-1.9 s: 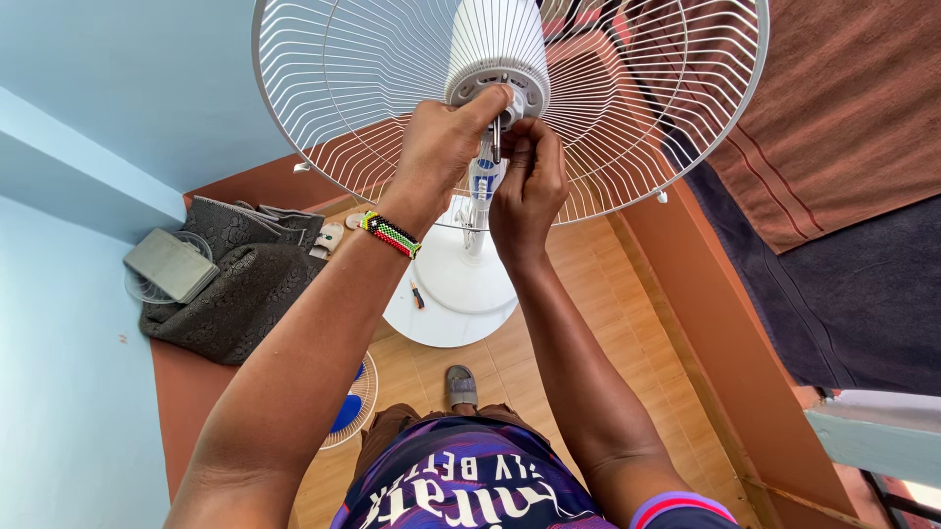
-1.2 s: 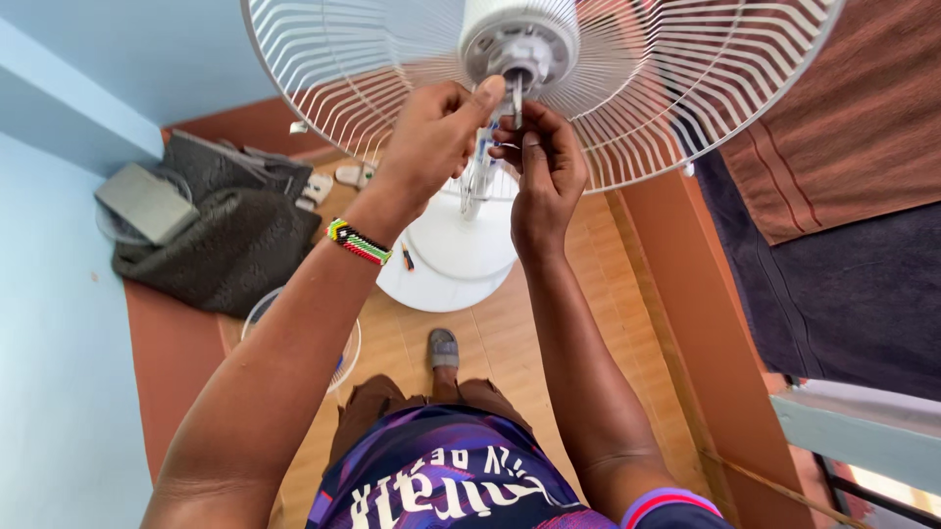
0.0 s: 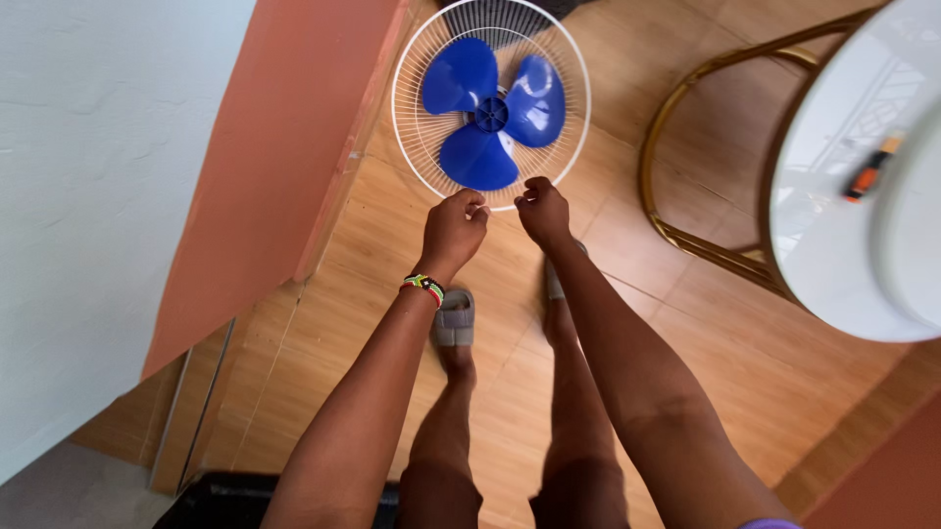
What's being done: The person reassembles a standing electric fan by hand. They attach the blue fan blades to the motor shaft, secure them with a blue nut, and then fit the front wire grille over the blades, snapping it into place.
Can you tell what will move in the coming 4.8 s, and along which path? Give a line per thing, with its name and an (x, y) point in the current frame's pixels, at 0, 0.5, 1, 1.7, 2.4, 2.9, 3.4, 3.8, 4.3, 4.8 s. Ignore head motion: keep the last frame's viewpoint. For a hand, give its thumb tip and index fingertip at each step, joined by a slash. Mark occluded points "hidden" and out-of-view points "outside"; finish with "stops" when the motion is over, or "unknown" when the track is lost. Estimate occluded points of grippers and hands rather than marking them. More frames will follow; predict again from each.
left hand: (485, 209)/(480, 202) (466, 201)/(459, 191) (855, 431)/(620, 88) unknown
right hand: (517, 201)/(529, 184) (503, 184)/(504, 176) outside unknown

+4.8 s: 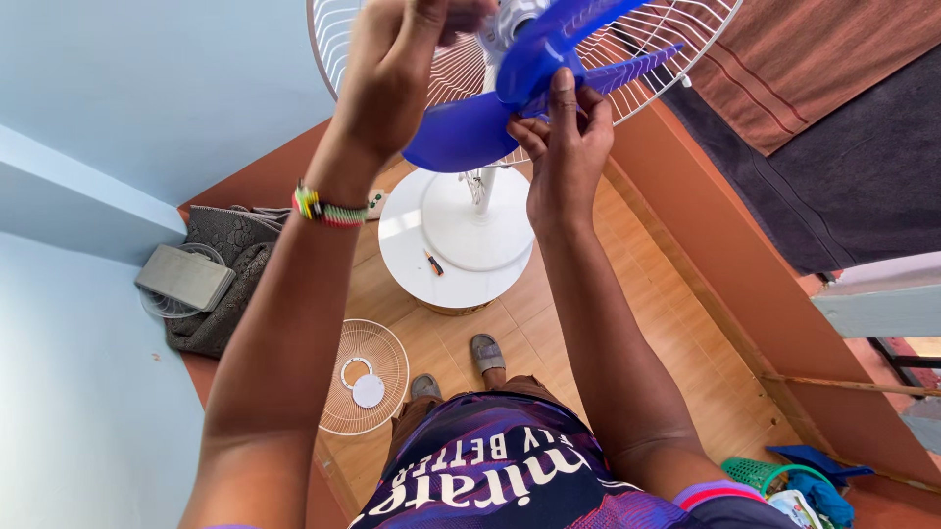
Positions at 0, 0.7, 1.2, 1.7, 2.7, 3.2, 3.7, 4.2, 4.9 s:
blue three-blade fan propeller: (538, 79) (518, 48) (508, 44) (505, 44) (495, 41) (485, 52) (489, 49) (492, 54) (469, 88)
left hand: outside/(485, 6) (489, 86)/(511, 39) (472, 70)/(497, 23) (481, 85)/(500, 42) (470, 81)/(488, 37) (472, 113)/(445, 70) (468, 71)/(461, 17) (473, 68)/(442, 27) (162, 434)/(152, 433)
right hand: (570, 74)/(562, 78) (538, 45)/(539, 68) (523, 69)/(532, 79) (491, 72)/(507, 69) (491, 71)/(502, 74) (488, 70)/(498, 73) (487, 72)/(500, 72) (488, 78)/(500, 79) (181, 426)/(188, 418)

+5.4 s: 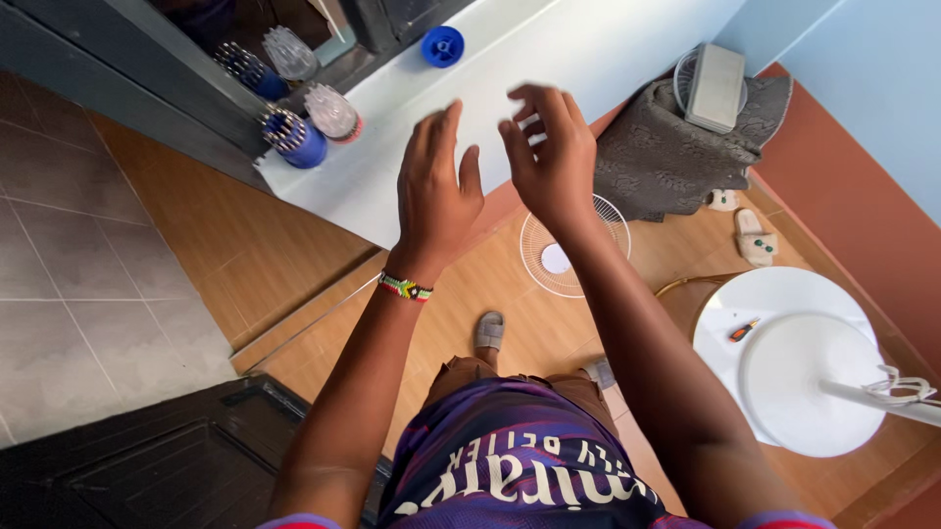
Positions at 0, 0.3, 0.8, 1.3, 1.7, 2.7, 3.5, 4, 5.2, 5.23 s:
blue plastic blade nut: (443, 47) (456, 62) (756, 192) outside outside outside outside outside outside outside
left hand: (471, 149)/(457, 98) (457, 107)/(440, 51) (703, 205)/(712, 163) outside outside outside outside outside outside outside
right hand: (505, 123)/(517, 99) (459, 87)/(472, 48) (747, 217)/(762, 179) outside outside outside outside outside outside outside

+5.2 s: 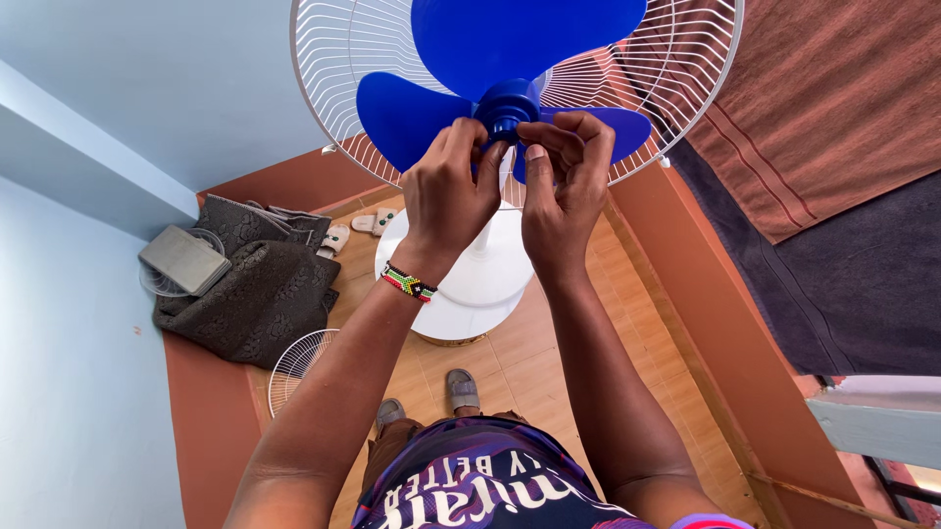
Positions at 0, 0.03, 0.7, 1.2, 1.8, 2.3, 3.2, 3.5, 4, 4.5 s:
blue three-blade fan propeller: (509, 104) (509, 104) (509, 104) (509, 104) (509, 104) (509, 104) (509, 104) (518, 113) (523, 103) (535, 107)
blue plastic blade nut: (506, 126) (506, 127) (508, 127) (518, 125) (511, 121) (511, 122) (521, 132) (525, 132) (528, 124) (535, 121)
left hand: (501, 141)/(482, 147) (502, 141)/(485, 140) (503, 139)/(488, 156) (518, 135)/(502, 139) (514, 142)/(503, 123) (506, 134)/(489, 143) (488, 152)/(485, 146) (483, 133)/(479, 70) (485, 161)/(497, 119) (497, 135)/(518, 93)
right hand: (538, 146)/(558, 122) (537, 146)/(558, 121) (534, 157)/(553, 136) (537, 162)/(556, 142) (545, 149)/(573, 121) (546, 147)/(572, 118) (505, 138)/(553, 122) (503, 143)/(551, 120) (512, 140)/(555, 113) (512, 131)/(550, 127)

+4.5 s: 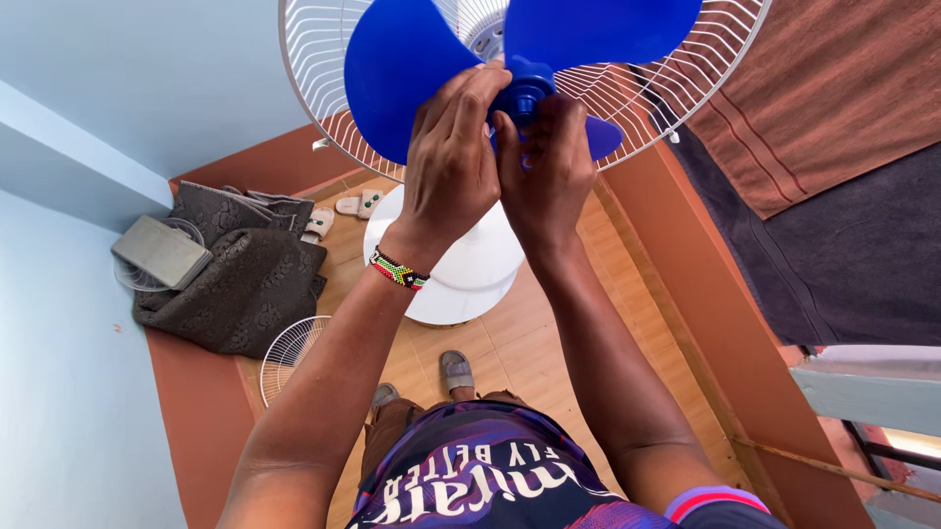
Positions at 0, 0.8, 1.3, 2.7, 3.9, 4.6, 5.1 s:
blue three-blade fan propeller: (522, 87) (530, 83) (536, 90) (533, 125) stops
blue plastic blade nut: (523, 103) (533, 102) (539, 107) (511, 130) stops
white wire front grille: (316, 372) (316, 372) (316, 372) (316, 372) (321, 323) (222, 402) outside
white round grille center cap: hidden hidden hidden (299, 375) (347, 346) (328, 362) (338, 383)
left hand: (484, 117)/(503, 72) (474, 71)/(472, 65) (539, 43)/(528, 40) (360, 288)/(367, 295) (367, 390)/(347, 361) (332, 430)/(322, 413) (378, 472)/(372, 468)
right hand: (499, 114)/(539, 108) (518, 101)/(544, 120) (517, 115)/(547, 124) (388, 303)/(396, 292) (413, 343)/(412, 337) (377, 344)/(388, 304) (329, 364)/(328, 341)

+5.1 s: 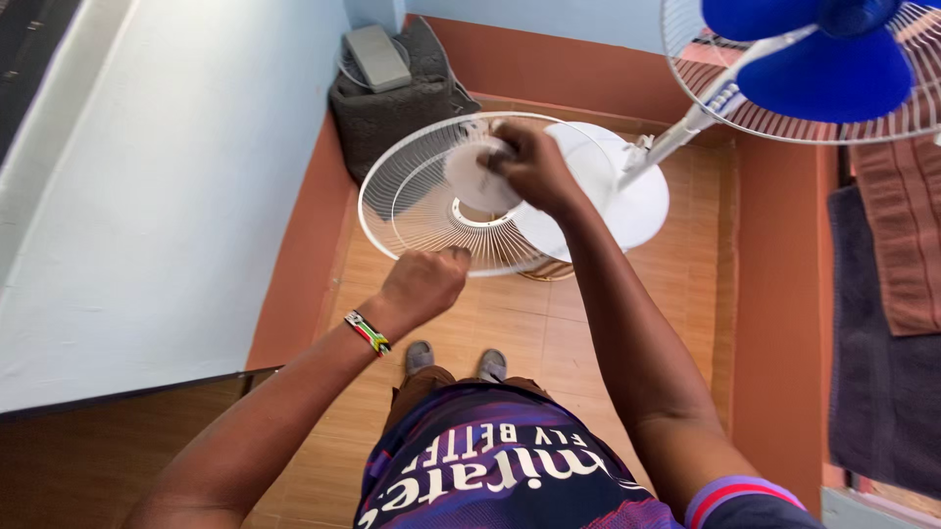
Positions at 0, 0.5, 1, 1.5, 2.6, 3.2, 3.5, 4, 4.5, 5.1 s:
white wire front grille: (482, 198) (576, 171) (642, 162) (656, 157) (676, 175) (663, 178) (666, 177) (604, 193) (635, 187) (589, 194)
white round grille center cap: (482, 175) (615, 175) (621, 145) (619, 170) (597, 210) (585, 214) (585, 208) (578, 209) (593, 200) (554, 199)
left hand: (454, 272)/(451, 266) (463, 185)/(479, 169) (512, 200)/(525, 139) (505, 214)/(532, 130) (534, 203)/(560, 147) (533, 198)/(559, 147) (541, 203)/(568, 147) (562, 241)/(574, 218) (631, 342)/(633, 256) (577, 226)/(584, 211)
right hand: (480, 158)/(487, 142) (641, 175)/(625, 158) (635, 167)/(598, 157) (623, 182)/(630, 157) (578, 241)/(584, 177) (570, 254)/(585, 185) (577, 233)/(587, 185) (589, 223)/(585, 195) (644, 214)/(611, 195) (574, 209)/(578, 182)

